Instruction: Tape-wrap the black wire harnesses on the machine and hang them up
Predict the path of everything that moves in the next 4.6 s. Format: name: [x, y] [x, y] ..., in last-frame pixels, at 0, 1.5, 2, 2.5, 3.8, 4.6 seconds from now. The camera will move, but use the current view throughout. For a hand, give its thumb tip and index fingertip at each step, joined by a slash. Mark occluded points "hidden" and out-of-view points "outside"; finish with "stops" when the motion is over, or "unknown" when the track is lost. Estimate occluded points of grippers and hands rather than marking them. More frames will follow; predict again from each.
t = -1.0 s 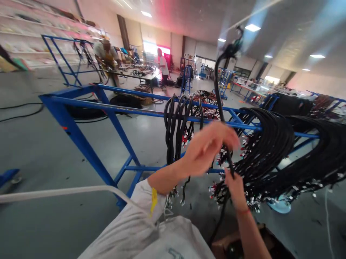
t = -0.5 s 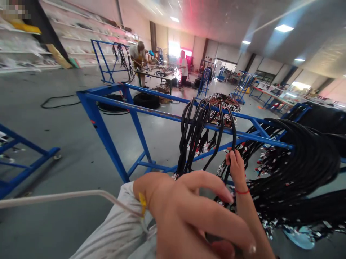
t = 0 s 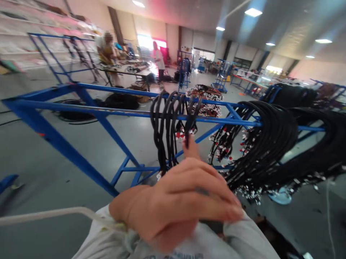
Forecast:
black wire harness: [192, 112] [200, 111] hidden hidden hidden hidden
left hand: [210, 221]/[221, 211] [218, 170]/[219, 177] unknown

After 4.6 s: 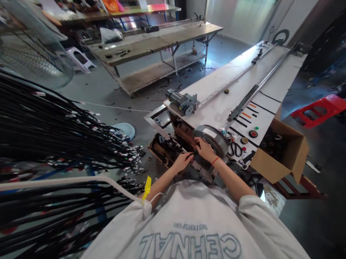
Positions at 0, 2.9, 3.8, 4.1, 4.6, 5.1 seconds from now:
black wire harness: [195, 152] [205, 144] [201, 154] [203, 153] [200, 157] [198, 155]
left hand: [193, 156]/[195, 156] [206, 148]/[202, 143] [201, 156]/[196, 164] [203, 153]/[199, 162] [198, 156]/[193, 166] [197, 158]/[194, 168]
right hand: [197, 148]/[193, 143] [252, 128]/[253, 125] [253, 136]/[259, 134] [244, 147]/[255, 149] stops

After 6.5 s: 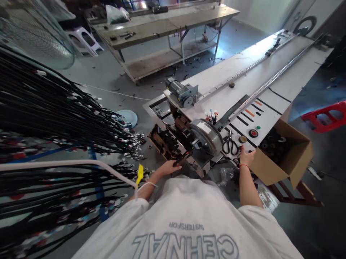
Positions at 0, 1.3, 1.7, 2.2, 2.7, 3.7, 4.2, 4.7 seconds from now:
black wire harness: [187, 155] [191, 150] [188, 154] [192, 150] [192, 149] [193, 148] [193, 144] [220, 129]
left hand: [183, 166]/[178, 168] [189, 157]/[187, 162] [177, 166]/[175, 168] [187, 159]/[185, 161] unknown

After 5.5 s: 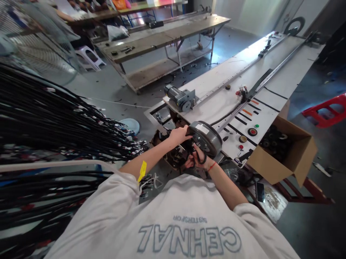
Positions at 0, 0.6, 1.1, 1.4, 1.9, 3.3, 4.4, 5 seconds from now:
black wire harness: [214, 123] [214, 123] [222, 126] [220, 131] [220, 128] [218, 126] [221, 128] [220, 125]
black scissors: [198, 153] [232, 145] [231, 146] stops
left hand: [192, 138]/[187, 131] [191, 143]/[184, 148] [196, 147]/[198, 144] [205, 147]/[203, 156] [191, 153]/[191, 160] [190, 144]/[188, 150] [183, 168]/[182, 171] [182, 168]/[181, 170]
right hand: [195, 143]/[191, 160] [226, 145]/[229, 144] [216, 128]/[212, 136] [252, 125]/[254, 125] [250, 129]/[255, 127] [197, 148]/[194, 146] [243, 143]/[254, 147] [240, 145]/[253, 149]

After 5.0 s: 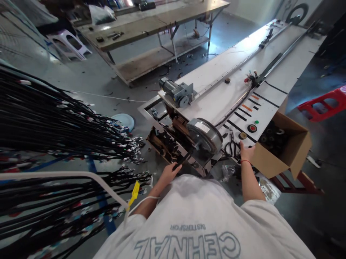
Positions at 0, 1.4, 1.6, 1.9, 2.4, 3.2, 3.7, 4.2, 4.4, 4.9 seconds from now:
black wire harness: [221, 121] [221, 120] [221, 118] [224, 119] [225, 117] [225, 114] [226, 112] [228, 112] stops
left hand: [181, 166]/[180, 168] [181, 163]/[179, 166] [186, 156]/[186, 160] [190, 153]/[189, 156] [186, 156]/[185, 158] [182, 157]/[181, 163] [191, 153]/[189, 155] unknown

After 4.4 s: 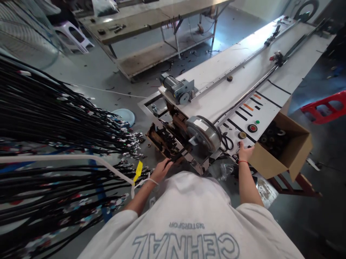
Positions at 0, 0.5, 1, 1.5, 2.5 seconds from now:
left hand: [172, 162]/[173, 164] [184, 151]/[185, 153] [182, 158]/[180, 160] [172, 167]/[170, 169] unknown

